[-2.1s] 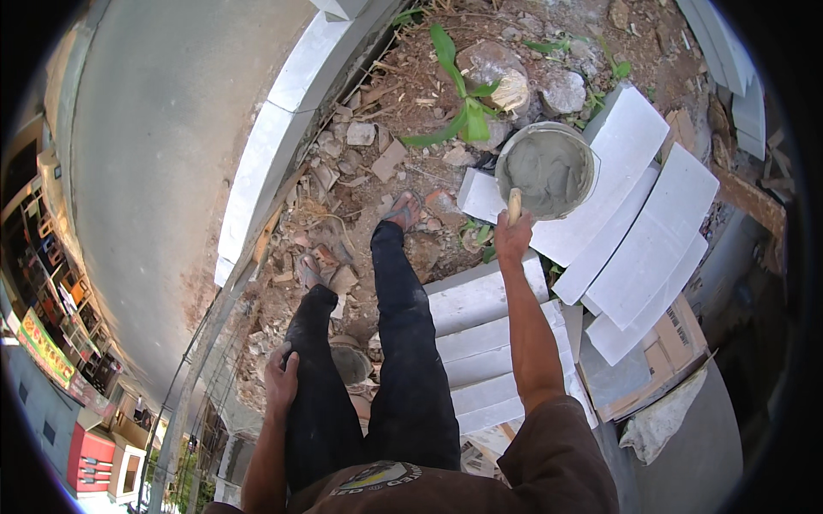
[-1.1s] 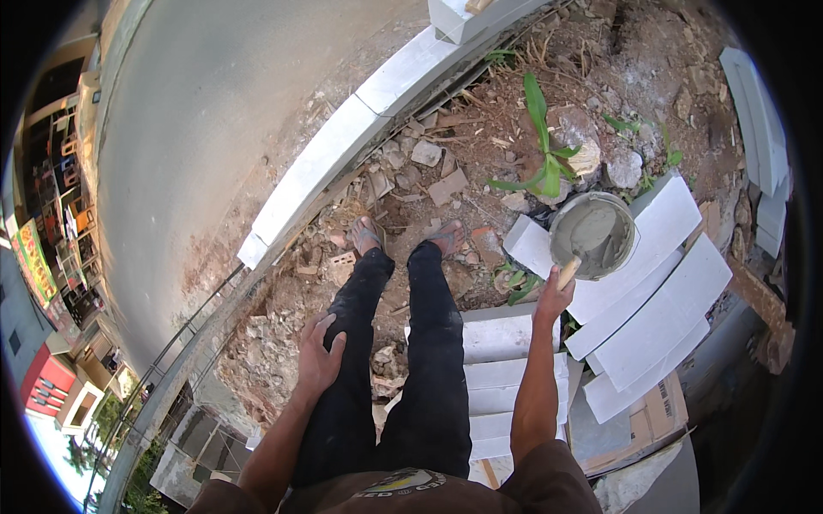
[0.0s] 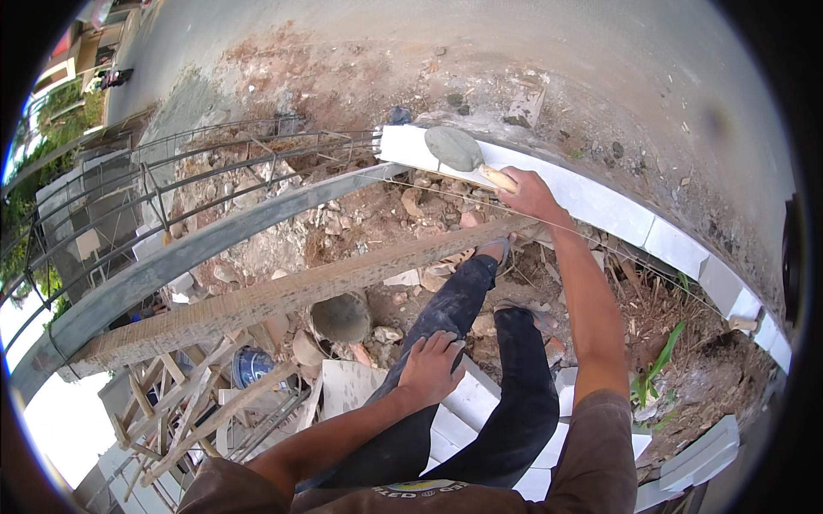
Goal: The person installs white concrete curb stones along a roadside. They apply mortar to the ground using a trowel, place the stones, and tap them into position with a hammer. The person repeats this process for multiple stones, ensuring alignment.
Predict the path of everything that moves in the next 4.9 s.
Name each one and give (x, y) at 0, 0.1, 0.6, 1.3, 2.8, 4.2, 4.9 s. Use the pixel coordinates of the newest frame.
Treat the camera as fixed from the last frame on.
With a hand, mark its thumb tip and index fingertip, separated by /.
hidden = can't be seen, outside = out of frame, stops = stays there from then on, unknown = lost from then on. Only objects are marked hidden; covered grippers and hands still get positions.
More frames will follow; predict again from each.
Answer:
wooden-handled trowel: (471, 159) (440, 153) (428, 155) (487, 163) (524, 185) (448, 241) (445, 207)
right hand: (500, 193)/(501, 176) (472, 183)/(470, 163) (468, 184)/(460, 161) (521, 206)/(516, 176) (554, 229)/(550, 203) (464, 279)/(470, 275) (449, 245)/(460, 236)

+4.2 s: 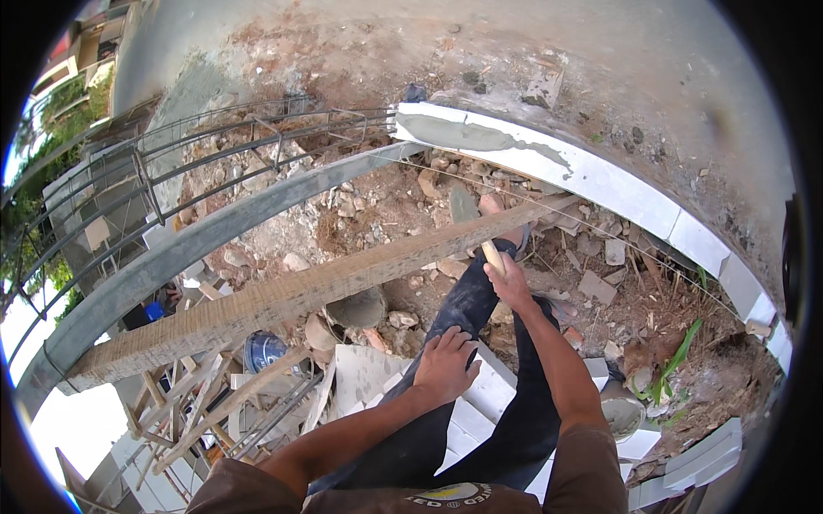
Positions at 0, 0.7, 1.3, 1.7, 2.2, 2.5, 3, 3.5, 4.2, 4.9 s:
wooden-handled trowel: (473, 225) (471, 189) (491, 182) (516, 255) (590, 434) (591, 401) (602, 406) (651, 365) (701, 252) (657, 221)
left hand: (479, 363)/(475, 343) (476, 361)/(473, 341) (475, 361)/(472, 341) (468, 357)/(467, 337) (467, 346)/(469, 330) (468, 346)/(469, 328) (471, 347)/(472, 329) (465, 343)/(466, 326) (459, 345)/(458, 327) (458, 340)/(457, 324)
right hand: (488, 266)/(494, 261) (474, 229)/(485, 219) (486, 225)/(486, 225) (522, 292)/(532, 283) (566, 449)/(581, 446) (570, 412)/(581, 413) (589, 401)/(587, 399) (626, 373)/(622, 370) (686, 255)/(682, 246) (635, 227)/(624, 225)

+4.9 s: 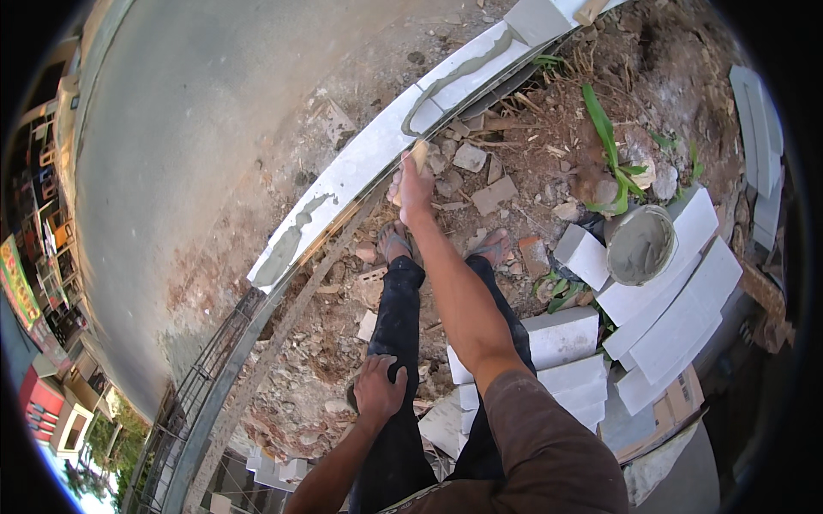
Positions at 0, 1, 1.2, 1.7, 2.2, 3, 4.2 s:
wooden-handled trowel: (414, 123) (607, 261) (613, 256) (627, 264) (453, 143) (360, 191) (647, 260)
right hand: (407, 154)/(402, 165) (603, 289)/(612, 281) (596, 269)/(603, 270) (607, 272)/(605, 277) (446, 183)/(447, 187) (363, 223)/(359, 227) (635, 290)/(645, 279)

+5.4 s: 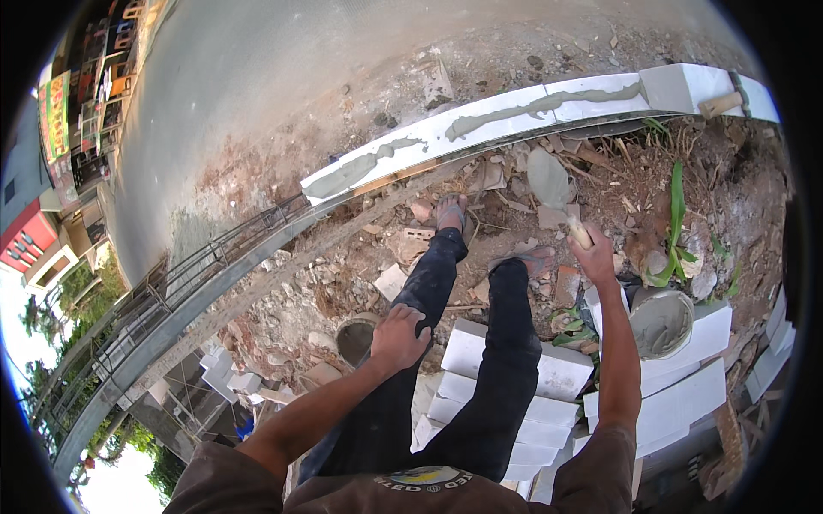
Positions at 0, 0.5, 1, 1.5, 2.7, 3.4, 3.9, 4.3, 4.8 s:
wooden-handled trowel: (558, 198) (461, 136) (410, 150) (412, 158) (589, 124) (541, 131) (606, 118) (628, 108) (622, 115)
right hand: (571, 240)/(578, 227) (507, 156)/(494, 135) (450, 173)/(438, 153) (446, 178)/(434, 161) (610, 171)/(612, 145) (545, 157)/(549, 159) (607, 154)/(620, 139) (624, 122)/(620, 133) (634, 146)/(634, 152)

